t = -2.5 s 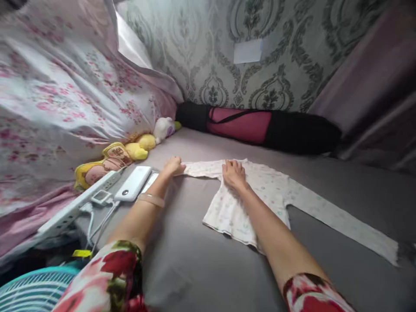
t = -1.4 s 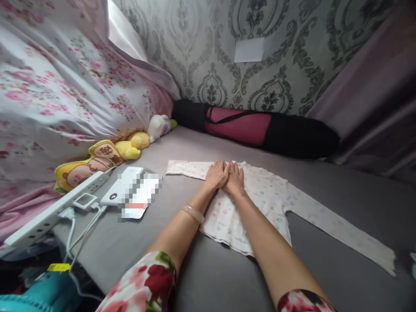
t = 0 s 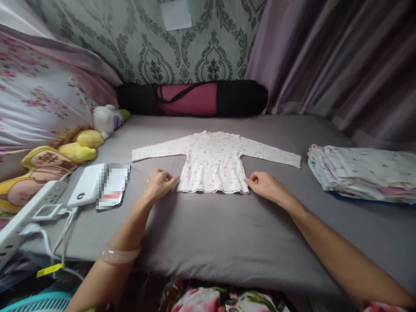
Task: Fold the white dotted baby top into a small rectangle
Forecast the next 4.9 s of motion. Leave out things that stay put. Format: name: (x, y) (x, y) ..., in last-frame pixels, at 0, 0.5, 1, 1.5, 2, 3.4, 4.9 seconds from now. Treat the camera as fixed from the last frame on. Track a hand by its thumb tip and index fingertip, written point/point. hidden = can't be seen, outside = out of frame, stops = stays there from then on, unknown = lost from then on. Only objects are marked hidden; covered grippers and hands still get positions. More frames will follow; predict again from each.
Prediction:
left hand: (177, 177)/(172, 182) (182, 178)/(179, 182) (180, 180)/(183, 179) (182, 155)/(181, 163) (184, 152)/(181, 154) (178, 149)/(177, 146) (240, 160)/(236, 150)
right hand: (246, 179)/(251, 185) (246, 181)/(245, 180) (250, 184)/(244, 178) (221, 171)/(220, 161) (208, 151)/(215, 142) (178, 181)/(183, 165) (251, 150)/(245, 150)

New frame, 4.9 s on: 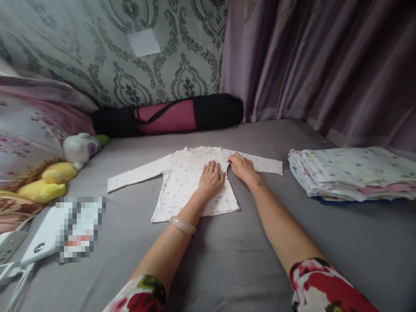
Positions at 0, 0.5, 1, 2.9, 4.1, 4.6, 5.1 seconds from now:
white dotted baby top: (194, 181) (194, 181) (196, 181) (196, 180) (201, 181) stops
left hand: (223, 174)/(219, 164) (239, 196)/(231, 181) (238, 231)/(245, 227) (189, 194)/(180, 182) (225, 165)/(222, 151) (227, 168)/(224, 149) (195, 149)/(194, 149)
right hand: (233, 162)/(227, 162) (234, 162)/(228, 162) (222, 167)/(216, 163) (272, 161)/(267, 157) (256, 121)/(256, 130) unknown

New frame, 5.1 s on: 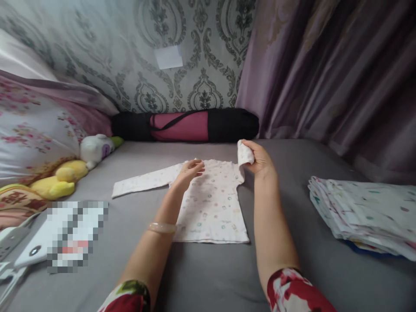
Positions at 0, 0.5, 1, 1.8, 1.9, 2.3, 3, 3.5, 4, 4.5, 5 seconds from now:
left hand: (204, 164)/(203, 162) (188, 161)/(194, 167) (186, 169)/(187, 159) (181, 171)/(184, 163) (181, 171)/(184, 163) (181, 173)/(184, 166) (186, 172)/(186, 171) (182, 175)/(186, 172) (169, 168)/(169, 164) (135, 180)/(131, 182) (131, 185)/(121, 183)
right hand: (234, 141)/(237, 143) (202, 158)/(201, 159) (231, 153)/(229, 153) (213, 167)/(225, 161) (213, 167)/(225, 161) (213, 167)/(225, 161) (218, 170)/(228, 162) (206, 168)/(217, 161) (200, 167)/(209, 158) (190, 169)/(199, 161) (176, 172)/(181, 163)

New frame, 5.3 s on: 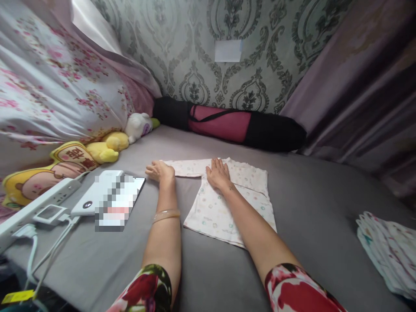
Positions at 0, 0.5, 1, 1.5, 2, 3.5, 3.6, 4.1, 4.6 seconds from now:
left hand: (166, 167)/(156, 162) (170, 151)/(170, 150) (200, 142)/(196, 143) (218, 146)/(221, 148) (218, 168)/(219, 161) (232, 175)/(226, 167) (230, 174)/(225, 165) (226, 171)/(219, 164) (221, 169)/(214, 162)
right hand: (208, 167)/(213, 160) (202, 169)/(208, 161) (215, 163)/(215, 157) (255, 165)/(237, 167) (247, 169)/(247, 168) (236, 176)/(238, 167) (238, 175)/(239, 167) (244, 176)/(249, 168) (252, 177)/(260, 171)

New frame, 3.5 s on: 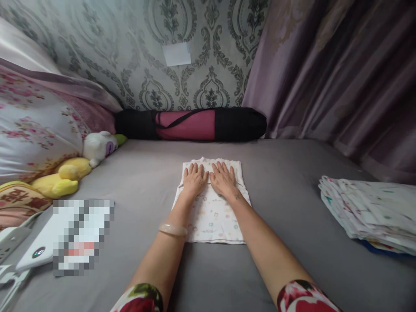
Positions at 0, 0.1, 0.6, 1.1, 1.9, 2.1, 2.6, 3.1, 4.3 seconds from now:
left hand: (207, 173)/(202, 166) (206, 172)/(200, 165) (201, 171)/(195, 165) (196, 170)/(190, 165) (194, 171)/(190, 166) (191, 174)/(187, 167) (183, 199)/(177, 183) (167, 245)/(172, 220) (168, 235)/(175, 232)
right hand: (212, 173)/(213, 164) (213, 172)/(214, 164) (219, 171)/(223, 162) (227, 170)/(234, 162) (231, 175)/(234, 166) (234, 183)/(237, 171) (242, 211)/(243, 192) (256, 247)/(246, 234) (259, 235)/(250, 236)

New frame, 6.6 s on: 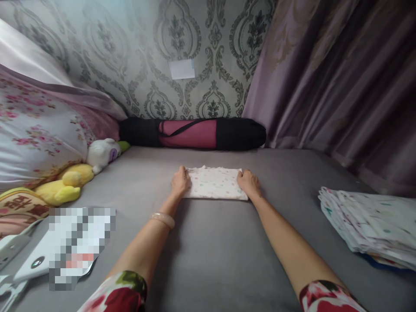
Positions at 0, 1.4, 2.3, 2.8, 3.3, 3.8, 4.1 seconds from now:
left hand: (187, 171)/(187, 172) (210, 180)/(208, 172) (209, 180)/(209, 173) (211, 180)/(209, 173) (201, 178)/(195, 171) (195, 177)/(189, 171) (194, 176)/(189, 171)
right hand: (241, 172)/(243, 176) (212, 181)/(211, 172) (213, 181)/(211, 173) (214, 181)/(215, 173) (222, 178)/(227, 170) (228, 176)/(234, 170) (228, 176)/(234, 170)

